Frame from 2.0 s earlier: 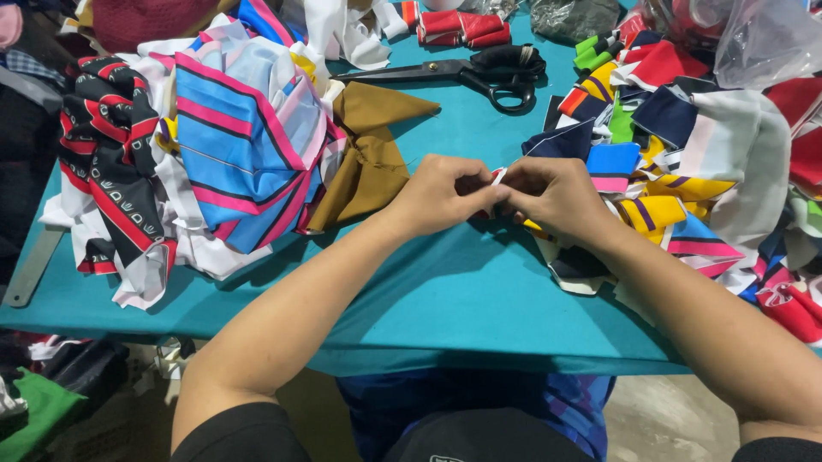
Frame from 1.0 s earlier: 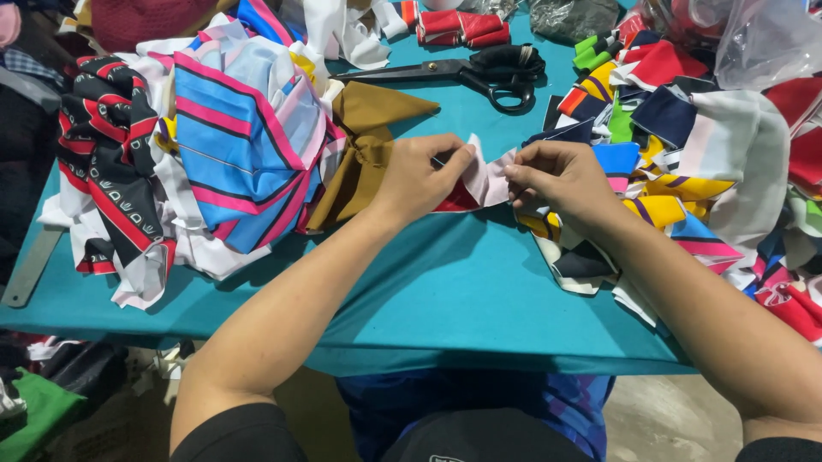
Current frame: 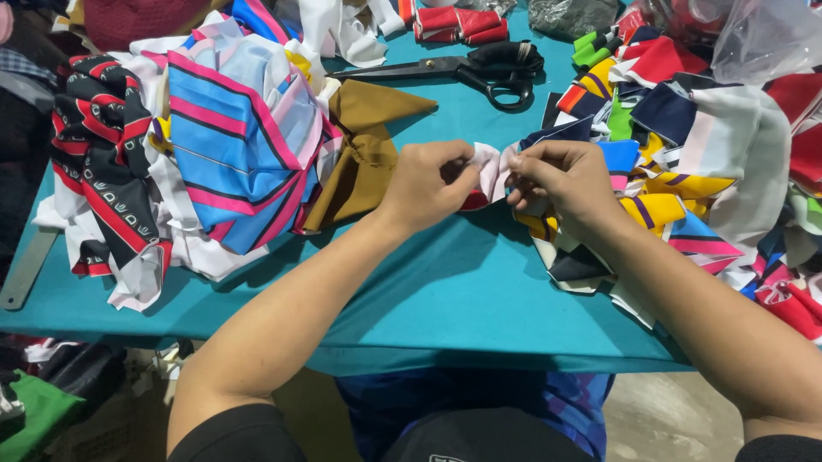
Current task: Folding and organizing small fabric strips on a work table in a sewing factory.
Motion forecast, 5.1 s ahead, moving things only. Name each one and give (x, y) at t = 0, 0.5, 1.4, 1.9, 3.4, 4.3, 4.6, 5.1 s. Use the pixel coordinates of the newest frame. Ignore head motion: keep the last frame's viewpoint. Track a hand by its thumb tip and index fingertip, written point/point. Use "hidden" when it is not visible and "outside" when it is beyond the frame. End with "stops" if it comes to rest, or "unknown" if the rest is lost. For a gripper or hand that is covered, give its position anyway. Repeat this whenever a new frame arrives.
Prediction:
red fabric strip with white edges: (485, 177) (484, 174) (489, 190) (479, 167) (491, 167) (504, 169) (502, 165) (496, 161)
left hand: (475, 161)/(474, 168) (493, 167)/(483, 179) (478, 149)/(479, 159) (445, 109)/(453, 131) (436, 140)/(431, 119) (453, 172)/(456, 168) (453, 173)/(456, 166) (446, 160)/(447, 162)
right hand: (508, 156)/(508, 164) (502, 171)/(494, 171) (494, 187)/(495, 184) (494, 189)/(499, 154) (528, 160)/(532, 152) (548, 150)/(548, 145) (543, 145)/(543, 138) (532, 140)/(540, 137)

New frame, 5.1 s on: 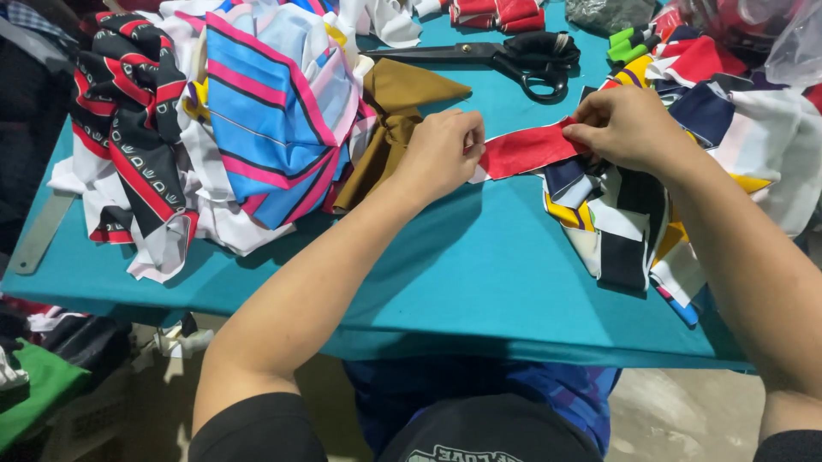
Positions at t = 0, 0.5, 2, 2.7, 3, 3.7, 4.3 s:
red fabric strip with white edges: (527, 150) (511, 156) (498, 162) (512, 149) (515, 149) (514, 147) (514, 155)
left hand: (477, 146)/(478, 148) (472, 141)/(483, 139) (478, 165)/(494, 139) (518, 148)/(523, 138) (511, 143)/(516, 134) (528, 164)/(517, 137) (506, 143)/(513, 130)
right hand: (565, 132)/(572, 129) (524, 130)/(531, 128) (519, 160)/(518, 155) (529, 138)/(523, 142) (524, 139)/(524, 138) (526, 143)/(524, 138) (530, 142)/(524, 129)

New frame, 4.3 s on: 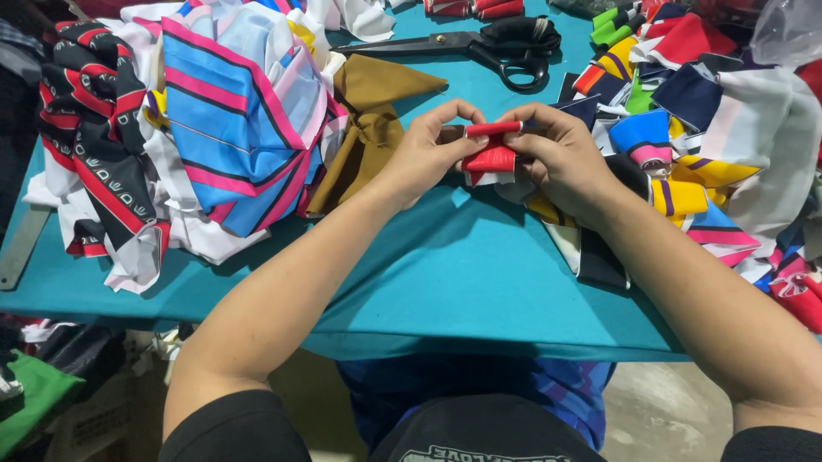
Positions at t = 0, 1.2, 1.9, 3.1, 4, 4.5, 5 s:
red fabric strip with white edges: (491, 150) (492, 143) (489, 140) (502, 114) outside outside outside
left hand: (481, 138)/(488, 124) (481, 145)/(484, 133) (481, 142)/(482, 123) (485, 119)/(490, 107) (469, 111)/(444, 63) stops
right hand: (506, 136)/(500, 122) (502, 142)/(494, 127) (497, 151)/(489, 124) (524, 114)/(515, 105) outside outside (471, 11)/outside

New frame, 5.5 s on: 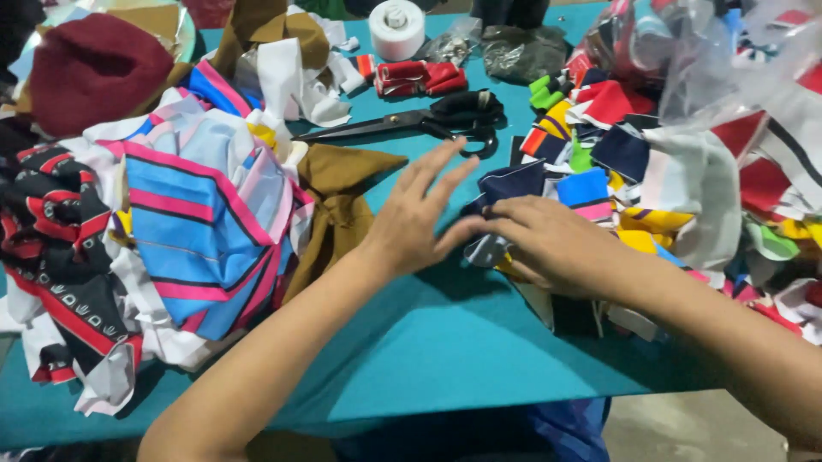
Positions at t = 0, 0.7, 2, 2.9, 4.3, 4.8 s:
black and white fabric strip: (577, 314) (577, 314) (577, 314) (578, 285) (610, 259) (617, 241)
left hand: (487, 227)/(480, 160) (608, 266)/(651, 217) (493, 255)/(495, 262) (585, 253)/(593, 248) (583, 267)/(583, 248) (571, 243)/(574, 249)
right hand: (507, 257)/(483, 224) (616, 321)/(584, 274) (635, 333)/(625, 305) (586, 298)/(610, 250) (613, 237)/(614, 218) (683, 212)/(687, 198)

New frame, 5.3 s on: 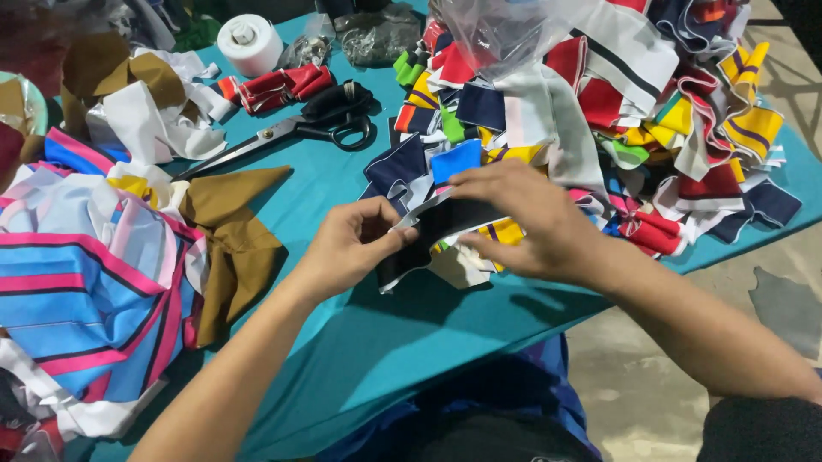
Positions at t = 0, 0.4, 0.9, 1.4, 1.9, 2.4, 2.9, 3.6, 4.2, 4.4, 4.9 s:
black and white fabric strip: (439, 225) (378, 253) (353, 227) (382, 230) (394, 210) (357, 239) (336, 229) (364, 246) (362, 245) (369, 265) (329, 237)
left hand: (413, 231)/(409, 236) (382, 229)/(373, 242) (325, 217)/(315, 236) (359, 246)/(352, 207) (395, 259)/(385, 222) (361, 231)/(378, 213) (305, 213)/(298, 170) (343, 225)/(327, 181) (342, 218)/(340, 217) (358, 236)/(354, 233) (260, 203)/(272, 206)
right hand: (463, 234)/(449, 193) (396, 232)/(380, 222) (371, 200)/(353, 198) (391, 187)/(368, 193) (397, 168)/(377, 171) (367, 290)/(351, 301) (374, 262)/(367, 256) (359, 231)/(369, 226) (358, 232)/(349, 203) (349, 252)/(333, 209) (349, 262)/(348, 256)

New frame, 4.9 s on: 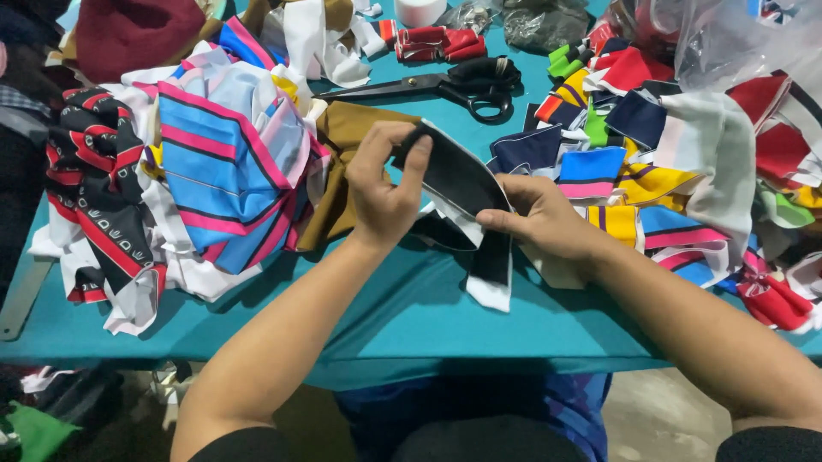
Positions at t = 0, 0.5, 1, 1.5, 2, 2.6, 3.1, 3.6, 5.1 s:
black and white fabric strip: (462, 190) (475, 204) (474, 202) (454, 197) (456, 197) (476, 173) (477, 197) (480, 190) (502, 200)
left hand: (423, 134)/(429, 142) (417, 138)/(412, 100) (460, 160)/(433, 188) (434, 141)/(413, 174) (445, 145)/(434, 164) (444, 149)/(440, 173) (448, 167)/(455, 166) (436, 174)/(466, 178) (490, 184)/(501, 164)
right hand: (471, 219)/(471, 214) (487, 198)/(475, 206) (480, 214)/(477, 204) (488, 216)/(477, 207) (477, 208)/(465, 188) (526, 166)/(506, 153) (517, 169)/(501, 163) (519, 148)/(510, 154) (503, 168)/(502, 188)

